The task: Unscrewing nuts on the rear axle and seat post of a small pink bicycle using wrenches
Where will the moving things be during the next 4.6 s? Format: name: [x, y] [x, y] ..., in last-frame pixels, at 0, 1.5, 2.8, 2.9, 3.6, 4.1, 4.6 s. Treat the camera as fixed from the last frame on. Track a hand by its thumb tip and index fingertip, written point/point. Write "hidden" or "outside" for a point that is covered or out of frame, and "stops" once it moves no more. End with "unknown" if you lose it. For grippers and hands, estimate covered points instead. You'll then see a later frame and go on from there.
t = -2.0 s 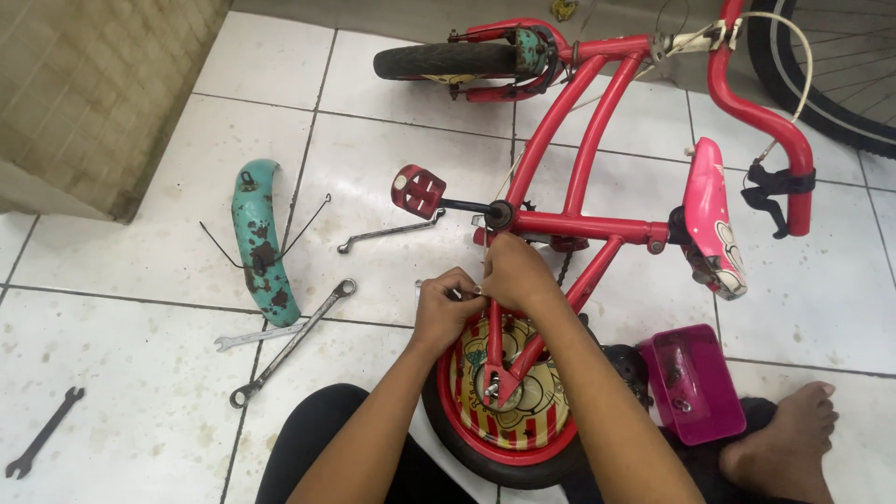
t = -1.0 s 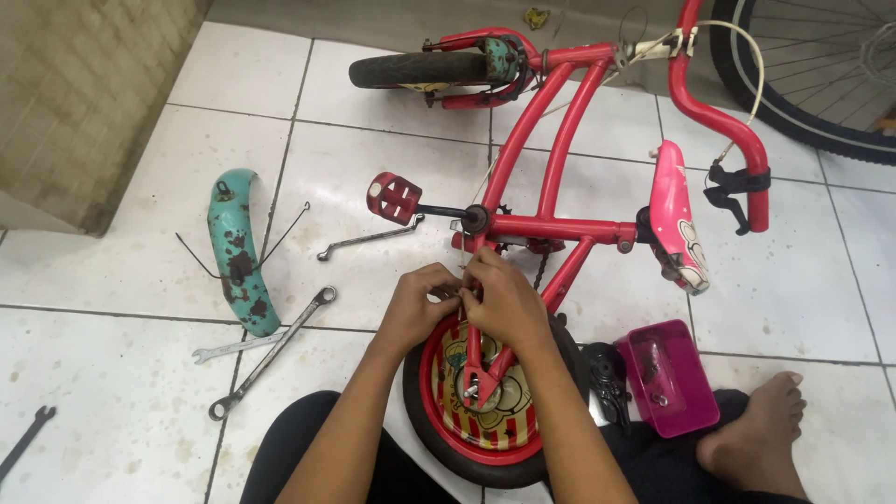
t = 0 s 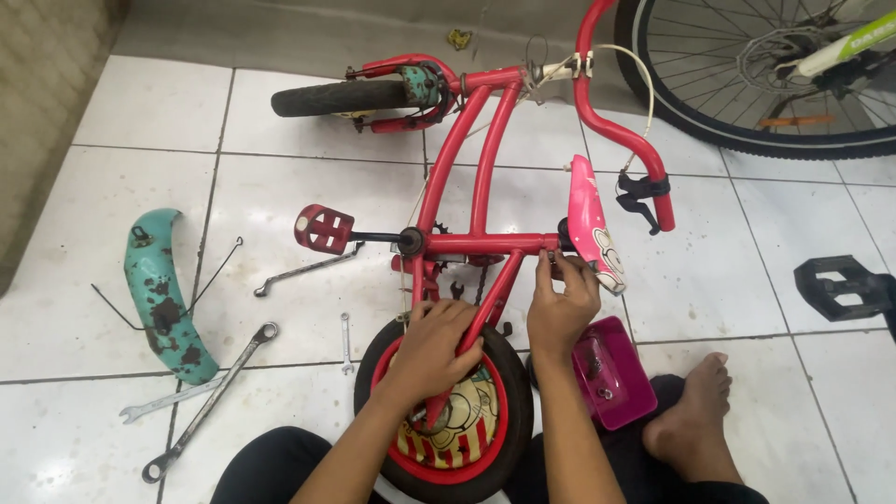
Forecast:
small thin silver wrench: [346, 343] [320, 343] [332, 347] stops
long double-ended ring wrench: [210, 400] [236, 392] [319, 359] stops
left hand: [484, 344]/[483, 314] [284, 331]/[273, 316] [377, 306]/[380, 297] [445, 343]/[442, 300] [471, 362]/[467, 313] stops
right hand: [543, 253]/[552, 254] [299, 364]/[313, 343] [481, 346]/[463, 343] [518, 347]/[515, 337] [487, 310]/[480, 284] [484, 306]/[482, 295] [537, 311]/[529, 305]

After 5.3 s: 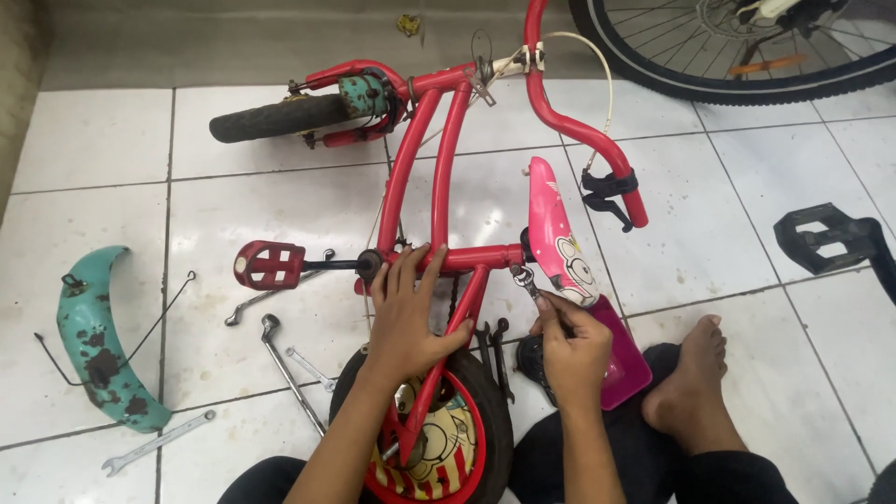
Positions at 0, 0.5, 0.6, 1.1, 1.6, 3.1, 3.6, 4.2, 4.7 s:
short silver open-end wrench: [543, 301] [542, 304] [540, 303] [541, 299] [538, 295] [534, 311] [498, 336] [527, 298] [524, 293]
left hand: [474, 327]/[446, 247] [473, 329]/[447, 249] [473, 329]/[447, 249] [473, 332]/[446, 249] [474, 331]/[446, 248] [470, 313]/[486, 294] [462, 305]/[479, 300] [464, 333]/[458, 281] [460, 340]/[470, 271]
right hand: [544, 305]/[539, 298] [537, 310]/[546, 291] [531, 307]/[543, 292] [540, 307]/[547, 291] [537, 313]/[542, 291] [530, 310]/[528, 303] [504, 345]/[493, 335] [523, 314]/[516, 310] [521, 307]/[510, 309]

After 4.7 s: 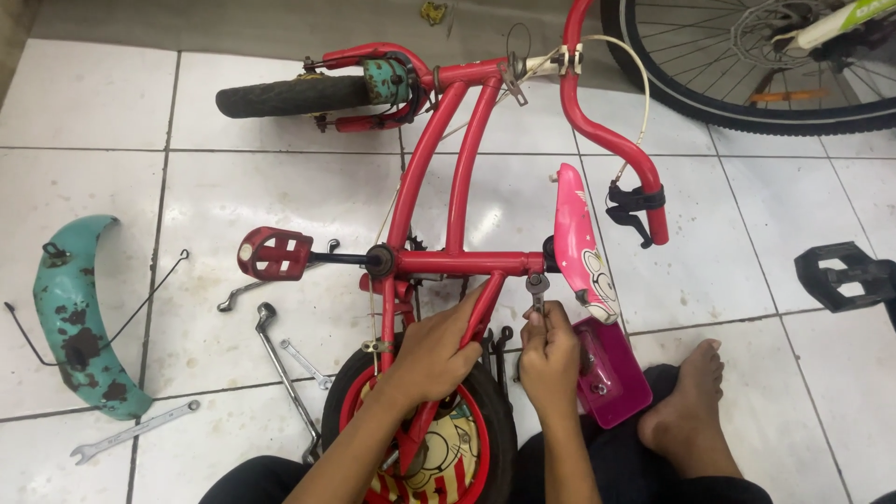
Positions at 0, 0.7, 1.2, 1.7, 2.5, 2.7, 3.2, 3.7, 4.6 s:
short silver open-end wrench: [539, 307] [529, 306] [527, 306] [526, 312] [557, 310] [555, 308] [550, 297] [540, 300] [553, 307]
left hand: [471, 349]/[486, 279] [473, 354]/[492, 287] [472, 349]/[488, 284] [479, 350]/[493, 285] [474, 350]/[484, 289] [472, 350]/[484, 289] [471, 347]/[484, 288] [486, 332]/[495, 287] [490, 322]/[488, 288]
right hand: [535, 320]/[522, 322] [524, 294]/[504, 318] [524, 295]/[509, 303] [524, 299]/[509, 300] [547, 313]/[550, 305] [544, 310]/[555, 304] [543, 301]/[552, 297] [534, 298]/[514, 321] [552, 310]/[542, 305]

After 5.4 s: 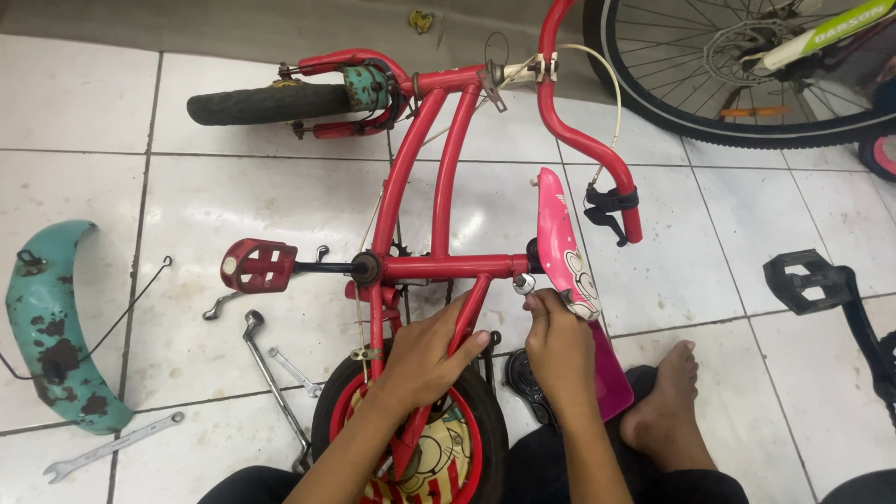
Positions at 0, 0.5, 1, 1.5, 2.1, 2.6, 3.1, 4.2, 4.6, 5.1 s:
short silver open-end wrench: [533, 297] [521, 299] [518, 310] [539, 316] [531, 294] [529, 294] [517, 293] [533, 310] [534, 305] [533, 302]
right hand: [534, 298]/[527, 306] [525, 296]/[501, 314] [511, 318]/[500, 308] [534, 329]/[534, 309] [543, 319]/[536, 289] [527, 303]/[534, 308] [512, 295]/[487, 315] [532, 321]/[530, 309] [543, 322]/[542, 303] [546, 328]/[538, 296]

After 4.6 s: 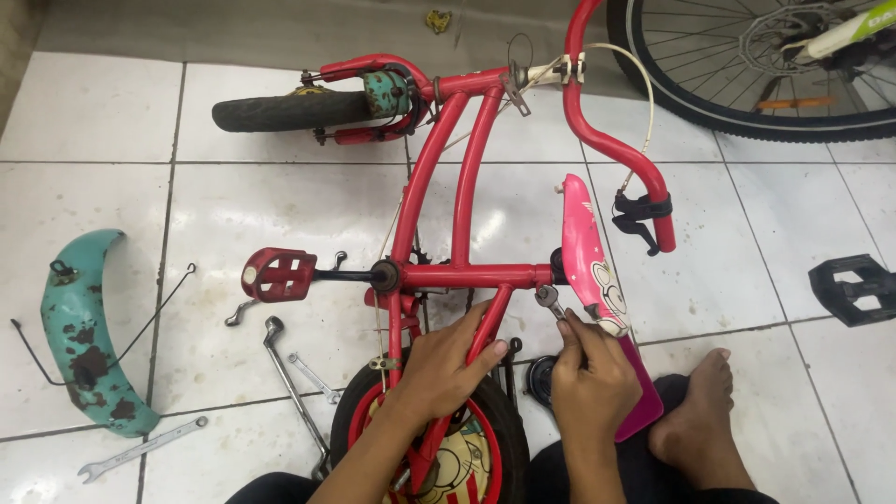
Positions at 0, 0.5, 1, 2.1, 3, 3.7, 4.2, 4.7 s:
short silver open-end wrench: [561, 316] [561, 313] [560, 310] [559, 303] [543, 378] [512, 393] stops
short dark open-end wrench: hidden hidden hidden hidden [494, 361] [494, 361] [558, 357] [526, 283]
left hand: [500, 343]/[493, 302] [500, 340]/[491, 307] [503, 342]/[493, 307] [486, 330]/[496, 311] [477, 348]/[479, 317] [438, 420]/[373, 358] [443, 422]/[381, 353] [454, 426]/[382, 348]
right hand: [571, 335]/[571, 315] [575, 340]/[566, 307] [577, 341]/[568, 308] [561, 319]/[569, 317] [504, 386]/[523, 415] [483, 434]/[486, 400] [545, 348]/[524, 372] [518, 279]/[493, 290]

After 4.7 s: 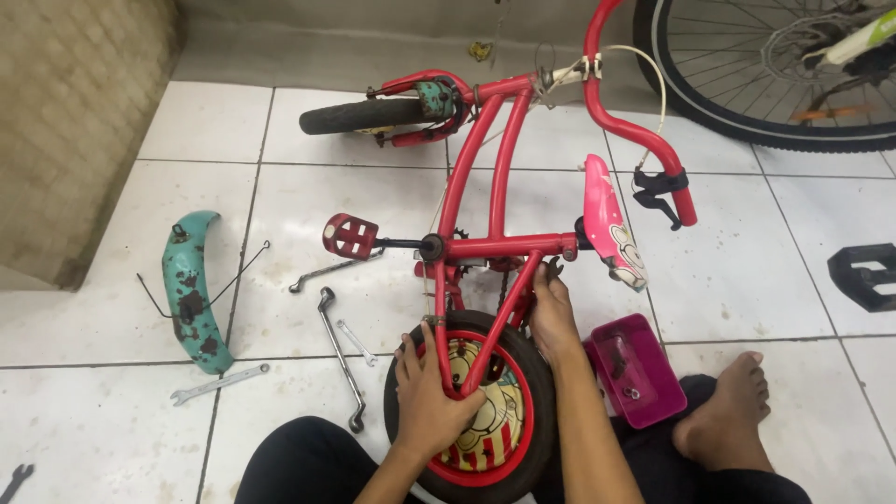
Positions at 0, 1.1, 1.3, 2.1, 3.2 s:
small pink-red bicycle: [497, 246] [477, 244] [466, 253] [452, 277] [443, 273]
short dark open-end wrench: [552, 274] hidden hidden [520, 408] [491, 410]
left hand: [486, 396]/[423, 326] [469, 396]/[429, 327] [464, 369]/[407, 296] [450, 297]/[463, 318] [482, 305]/[445, 324]
right hand: [543, 270]/[522, 281] [520, 262]/[501, 274] [511, 264]/[495, 272] [489, 397]/[498, 426] [477, 417]/[489, 432]

